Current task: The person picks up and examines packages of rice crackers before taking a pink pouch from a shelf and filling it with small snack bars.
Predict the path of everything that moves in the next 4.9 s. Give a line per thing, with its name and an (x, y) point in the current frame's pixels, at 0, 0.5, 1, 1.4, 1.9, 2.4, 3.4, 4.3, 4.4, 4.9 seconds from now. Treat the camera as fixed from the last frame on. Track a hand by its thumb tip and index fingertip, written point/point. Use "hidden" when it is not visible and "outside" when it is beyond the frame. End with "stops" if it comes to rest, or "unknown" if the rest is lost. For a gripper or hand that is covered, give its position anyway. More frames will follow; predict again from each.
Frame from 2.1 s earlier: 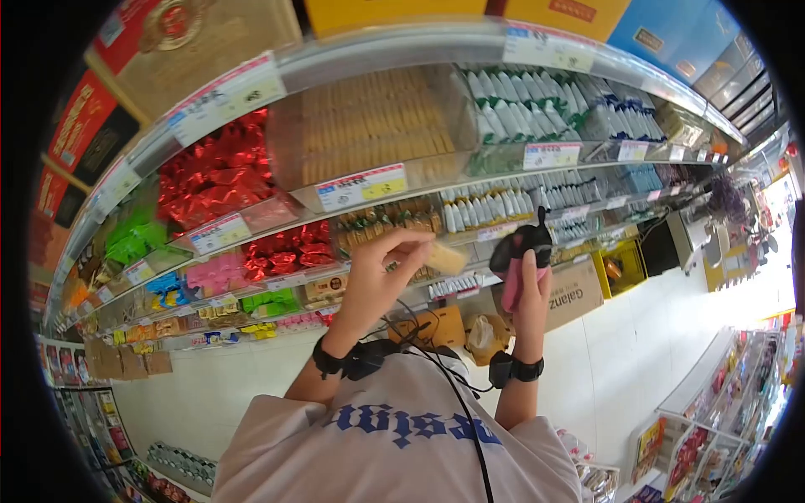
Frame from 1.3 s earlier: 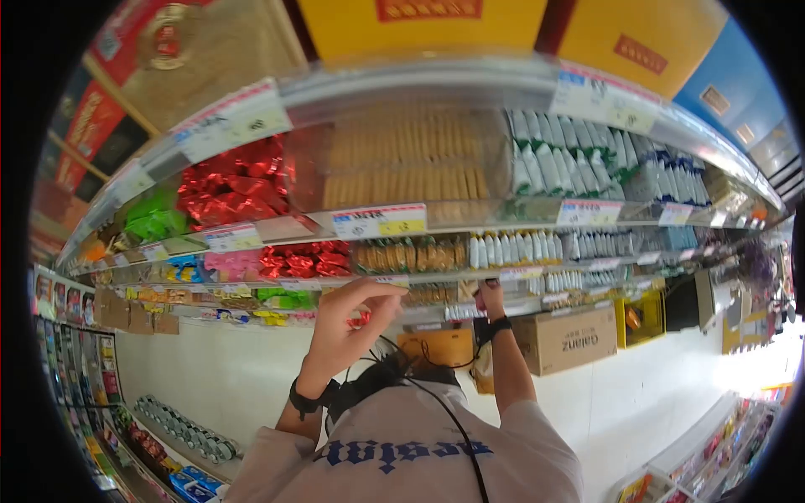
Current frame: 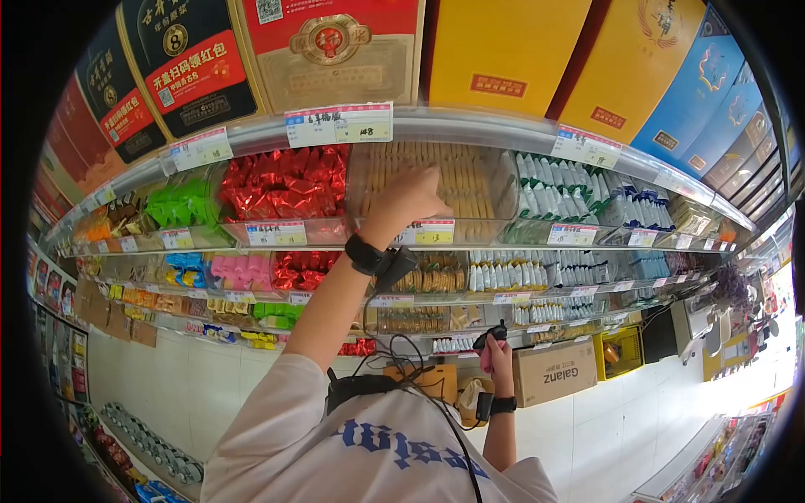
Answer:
pink pouch with black trim: (489, 348) (490, 350) (492, 349) (498, 349) (502, 335) (550, 299) (490, 308) (496, 308) (488, 305) (487, 307)
yellow wrapped snack bar: hidden hidden hidden (434, 165) (425, 185) (474, 253) (472, 287) (470, 295) (465, 289) (458, 296)
left hand: (445, 212)/(429, 184) (445, 216)/(434, 188) (448, 209)/(441, 187) (445, 182)/(440, 159) (433, 188)/(434, 172) (454, 255)/(461, 233) (464, 302)/(459, 274) (464, 295)/(467, 274) (463, 298)/(468, 274) (455, 311)/(468, 289)
right hand: (489, 335)/(487, 343) (489, 336)/(488, 345) (492, 336)/(492, 345) (500, 333)/(498, 343) (504, 328)/(500, 328) (528, 315)/(535, 297) (474, 303)/(467, 303) (477, 309)/(486, 291) (468, 314)/(475, 294) (485, 294)/(477, 292)

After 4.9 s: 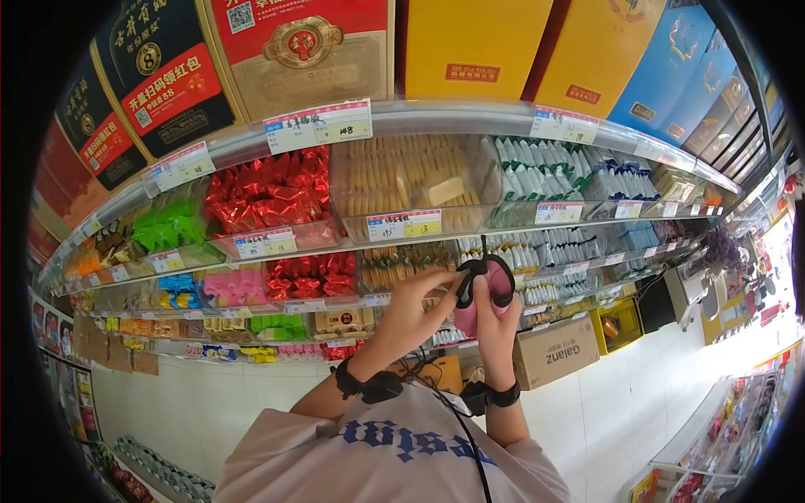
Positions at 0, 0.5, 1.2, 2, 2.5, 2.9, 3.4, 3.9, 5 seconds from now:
pink pouch with black trim: (483, 292) (474, 321) (517, 346) (461, 330) (494, 332) (500, 297) (502, 284) (471, 282) (468, 304)
yellow wrapped snack bar: (444, 191) (444, 191) (444, 191) (444, 191) (444, 187) (490, 259) (438, 277) (453, 280) (431, 280)
left hand: (452, 299)/(462, 276) (458, 294)/(456, 278) (453, 295)/(453, 290) (422, 216)/(420, 202) (438, 185)/(427, 177) (470, 276)/(470, 258) (421, 300)/(422, 280) (439, 301)/(434, 274) (423, 272)/(425, 262)
right hand: (479, 279)/(471, 279) (468, 312)/(469, 297) (512, 336)/(514, 326) (462, 318)/(464, 317) (497, 322)/(497, 316) (513, 287)/(512, 264) (513, 266)/(503, 252) (461, 273)/(467, 250) (454, 291)/(449, 291)

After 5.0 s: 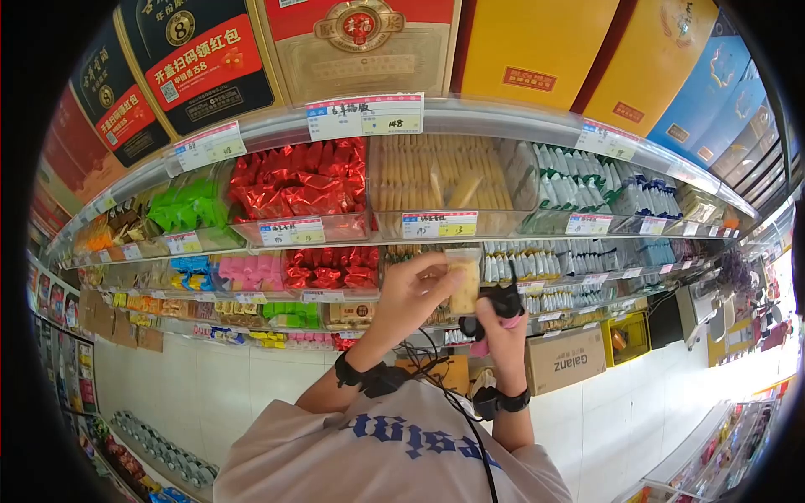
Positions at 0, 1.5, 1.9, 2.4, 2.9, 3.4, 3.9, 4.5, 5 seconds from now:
pink pouch with black trim: (497, 309) (522, 313) (518, 308) (528, 322) (519, 329) (487, 324) (526, 330) (561, 307) (498, 305)
yellow wrapped snack bar: (463, 283) (477, 281) (492, 307) (494, 324) hidden hidden hidden hidden hidden
yellow wrapped snack bar: (435, 184) (435, 184) (435, 184) (435, 184) (435, 184) (435, 184) (453, 202) (484, 236) (490, 268)
left hand: (458, 275)/(460, 264) (475, 290)/(470, 256) (497, 323)/(495, 290) (493, 329)/(504, 304) (462, 287)/(467, 281) (559, 397)/(564, 380) (457, 189)/(453, 178) (482, 237)/(483, 193) (485, 281)/(487, 254)
right hand: (484, 295)/(479, 295) (518, 298)/(512, 288) (511, 291)/(509, 280) (516, 314)/(516, 307) (514, 316)/(514, 324) (488, 310)/(488, 316) (534, 312)/(531, 313) (569, 302)/(568, 280) (485, 304)/(480, 298)

